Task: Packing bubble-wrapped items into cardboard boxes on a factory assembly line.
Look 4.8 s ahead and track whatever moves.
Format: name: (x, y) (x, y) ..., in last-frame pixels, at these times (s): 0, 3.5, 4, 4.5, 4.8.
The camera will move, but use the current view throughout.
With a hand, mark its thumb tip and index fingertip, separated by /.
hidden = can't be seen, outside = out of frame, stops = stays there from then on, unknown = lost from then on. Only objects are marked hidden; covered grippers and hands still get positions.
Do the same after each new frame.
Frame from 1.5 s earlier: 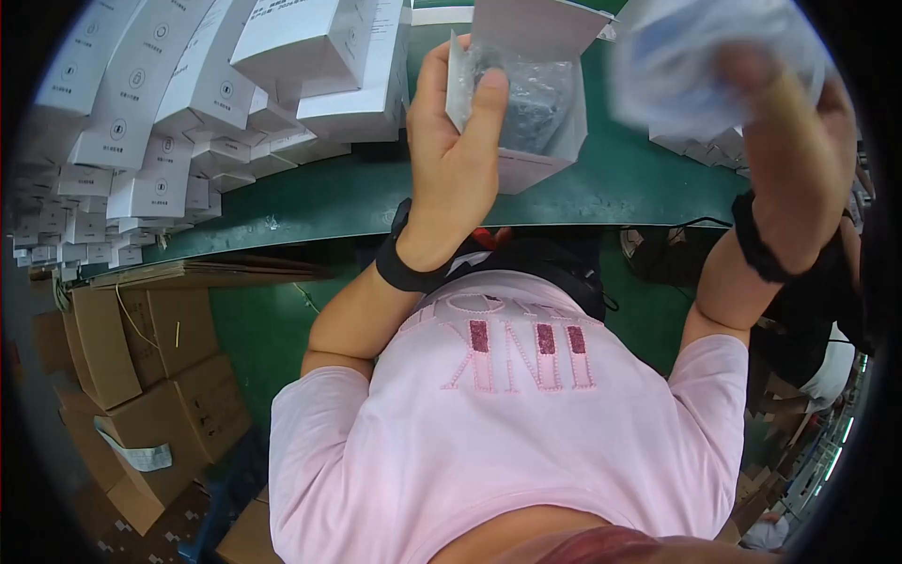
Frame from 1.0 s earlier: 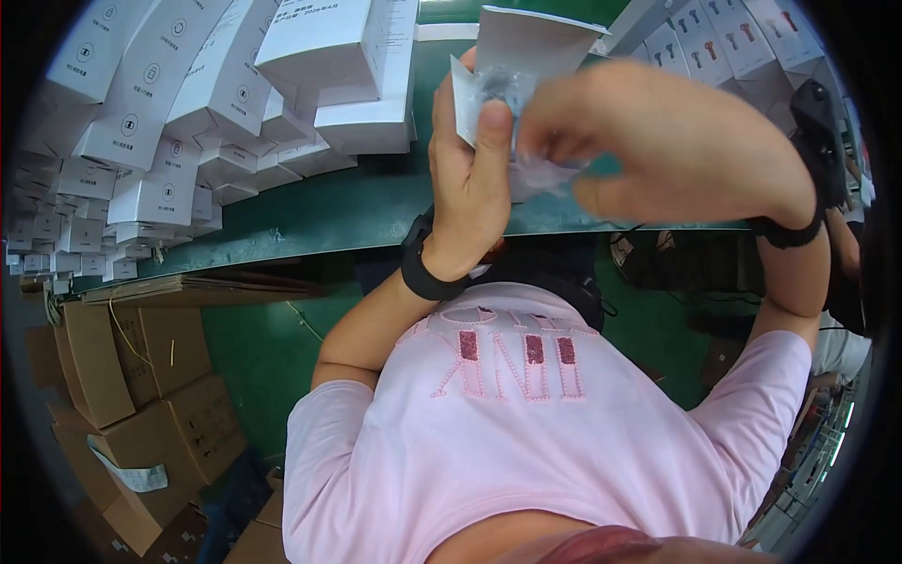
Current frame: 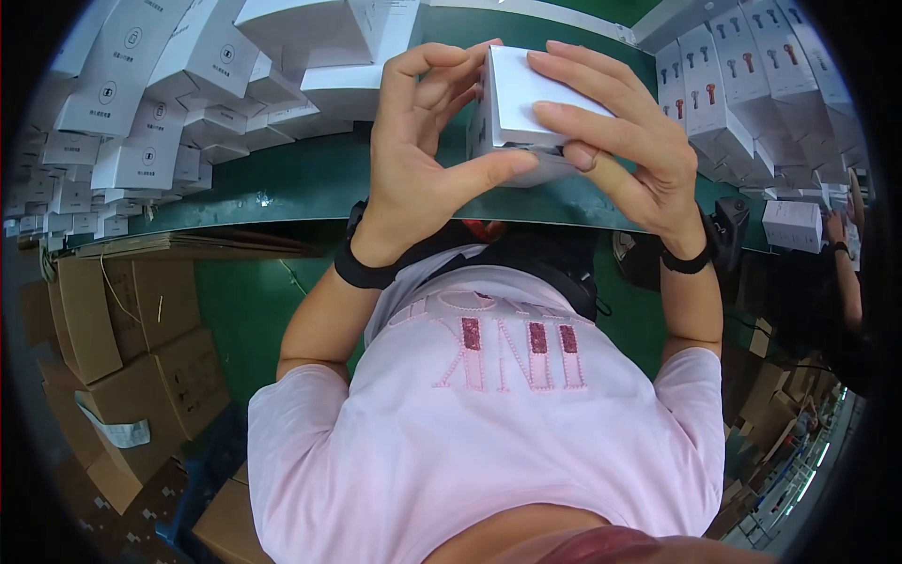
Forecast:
left hand: (530, 170)/(486, 61) (442, 227)/(467, 180) (378, 236)/(327, 139) (439, 108)/(230, 56) (429, 67)/(252, 23)

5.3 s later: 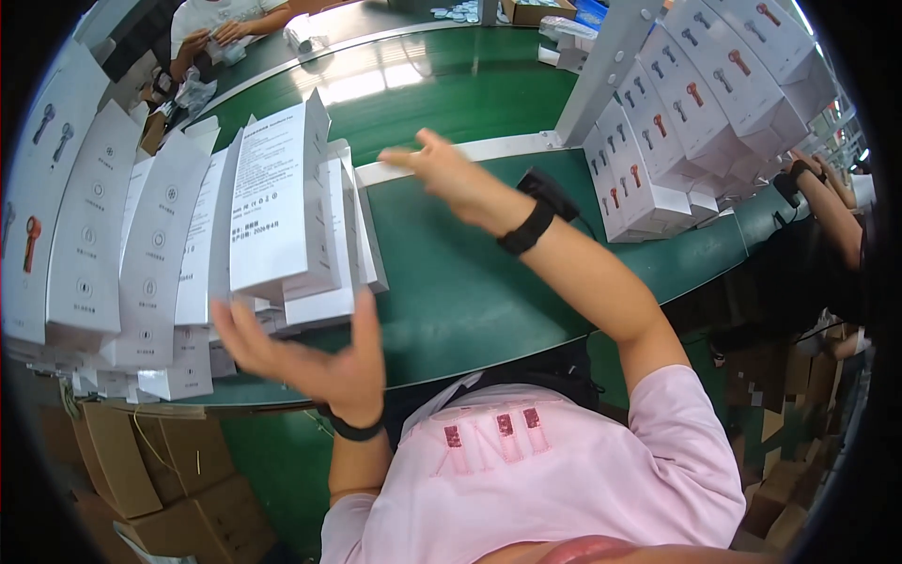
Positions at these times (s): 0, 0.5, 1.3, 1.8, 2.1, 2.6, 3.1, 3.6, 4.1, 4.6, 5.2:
white product box: (567, 45) (599, 49) (463, 28) (198, 204) (198, 204) (198, 204) (198, 204) (198, 204) (198, 204) (198, 204) (204, 198)
bubble-wrapped handheld fan: hidden hidden hidden hidden (595, 35) (511, 46) (460, 199) (496, 291) (484, 271) (511, 251) (573, 289)
left hand: (360, 299)/(248, 308) (397, 373)/(393, 362) (374, 363)/(362, 349) (381, 372)/(372, 353) (377, 369)/(368, 357) (381, 377)/(359, 365) (425, 399)/(361, 276) (461, 353)/(369, 301) (414, 296)/(507, 295) (423, 307)/(523, 315) (234, 152)/(174, 125)
right hand: (380, 153)/(417, 137) (553, 36)/(560, 21) outside outside (553, 30)/(562, 7) (504, 53)/(513, 47) (484, 221)/(452, 136) (667, 284)/(659, 238) (531, 299)/(518, 280) (693, 299)/(652, 95) (620, 179)/(582, 175)

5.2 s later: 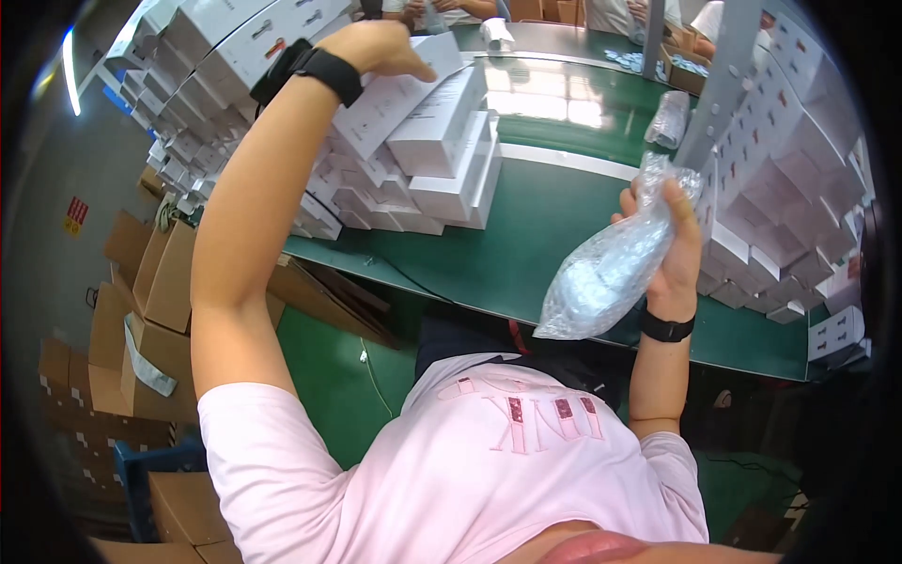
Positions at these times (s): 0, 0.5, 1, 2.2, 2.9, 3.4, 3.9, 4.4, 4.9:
white product box: (395, 96) (485, 79) (599, 122) (568, 245) (541, 221) (549, 230) (546, 229) (522, 212) (515, 194)
bubble-wrapped handheld fan: (613, 261) (652, 317) (668, 324) (588, 201) (547, 245) (553, 257) (543, 265) (525, 240) (534, 236)
pair of bubble-wrapped fans: hidden hidden hidden hidden (623, 109) (603, 96) (546, 68) (522, 57) (522, 57)
white product box: hidden hidden hidden hidden hidden (604, 56) (604, 56) (604, 56) (644, 67)
left hand: (426, 78)/(391, 48) (496, 61)/outside (630, 171)/(653, 154) (581, 284)/(540, 189) (550, 298)/(509, 216) (527, 310)/(516, 244) (521, 313)/(509, 255) (524, 294)/(497, 247) (502, 301)/(466, 220)
right hand: (670, 182)/(647, 177) (720, 264)/(693, 240) (721, 281)/(708, 260) (620, 77)/(603, 124) (619, 56)/(650, 44) (595, 110)/(617, 109) (549, 59)/(562, 45) (532, 150)/(555, 139) (666, 48)/(663, 34)

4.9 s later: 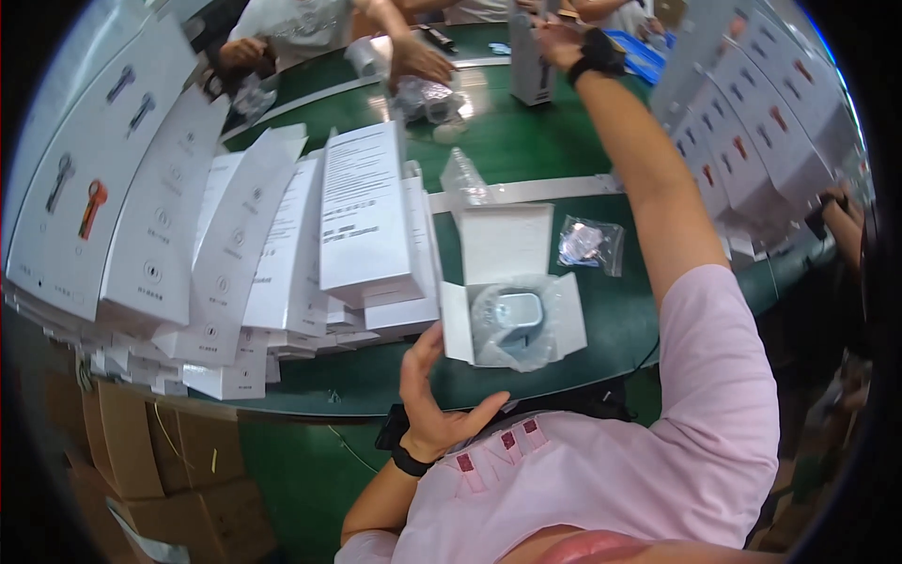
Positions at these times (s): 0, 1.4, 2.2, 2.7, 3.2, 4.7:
white product box: (512, 300) (512, 300) (511, 315) (511, 303) (525, 300) (485, 337)
bubble-wrapped handheld fan: (514, 319) (514, 319) (508, 310) (510, 288) (529, 303) hidden
white product box: (533, 59) (288, 269) stops
clear accessory bag with blue strap: (589, 244) (589, 244) (663, 244) (515, 337) hidden hidden
left hand: (509, 396)/(434, 337) (510, 386)/(408, 312) (503, 329)/(475, 272) (488, 315)/(468, 265) (520, 344)/(457, 277) (493, 381)/(479, 329)
right hand: (543, 29)/(535, 15) outside (675, 218)/(671, 193) (566, 373)/(542, 364) (558, 411)/(541, 367) (540, 392)/(545, 308)

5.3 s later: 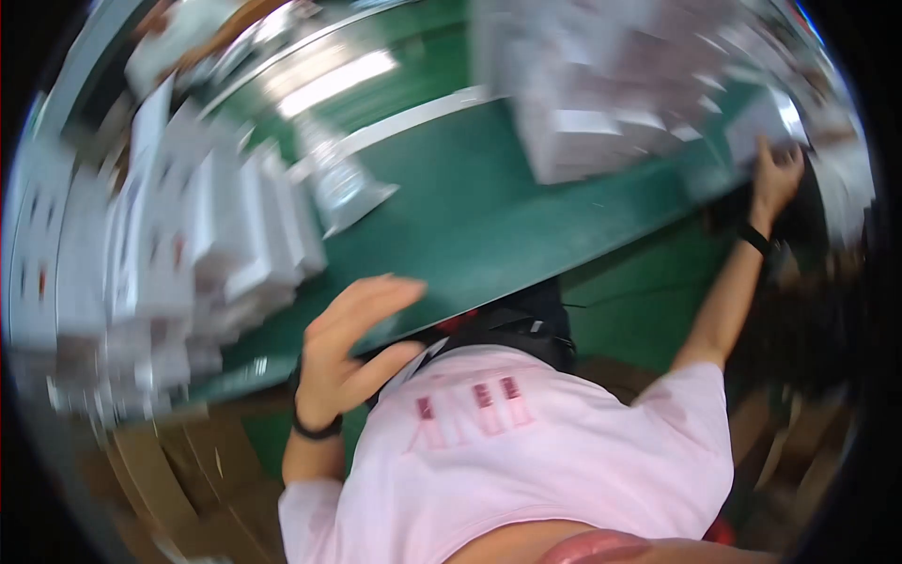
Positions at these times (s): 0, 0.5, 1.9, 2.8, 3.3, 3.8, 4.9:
white product box: (764, 127) (704, 116) stops
white product box: (152, 233) (152, 233) (414, 129) (322, 291) (322, 291) (322, 291) (371, 276)
bubble-wrapped handheld fan: hidden hidden hidden (314, 139) (338, 221) (296, 272) (593, 110)
left hand: (416, 352)/(411, 293) (404, 327)/(397, 284) (381, 327)/(193, 247) (346, 289)/(284, 230) (348, 315)/(278, 260) (357, 309)/(261, 318) (327, 235)/(356, 191)
right hand: (760, 132)/(790, 143) (804, 156)/(810, 148) (495, 132)/(475, 122) (312, 134)/(313, 113) (463, 97)/(412, 74) (366, 264)/(310, 132) (726, 82)/(698, 47)

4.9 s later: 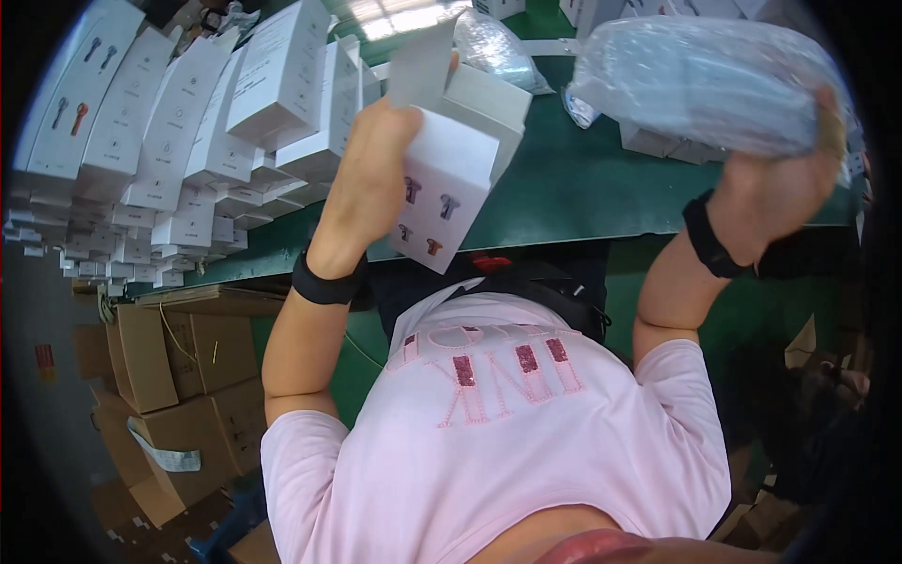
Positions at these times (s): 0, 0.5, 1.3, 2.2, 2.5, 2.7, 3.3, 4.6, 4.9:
white product box: (448, 162) (478, 155) (441, 128) (426, 133) stops
bubble-wrapped handheld fan: (705, 87) (562, 109) (425, 149) (412, 142) stops
white product box: outside outside outside outside outside (326, 3) outside hidden hidden
white product box: hidden outside outside outside outside outside outside (153, 85) (153, 85)
left hand: (414, 104)/(453, 80) (433, 118)/(484, 110) (370, 113)/(430, 83) (387, 260)/(348, 131) (376, 276)/(343, 149) (373, 276)/(338, 153) (334, 292)/(287, 161) (300, 201)/(225, 202) (276, 283)/(222, 269)
right hand: (827, 111)/(809, 69) (641, 107)/(649, 22) outside outside (356, 21)/(347, 5) outside outside outside (507, 12)/outside

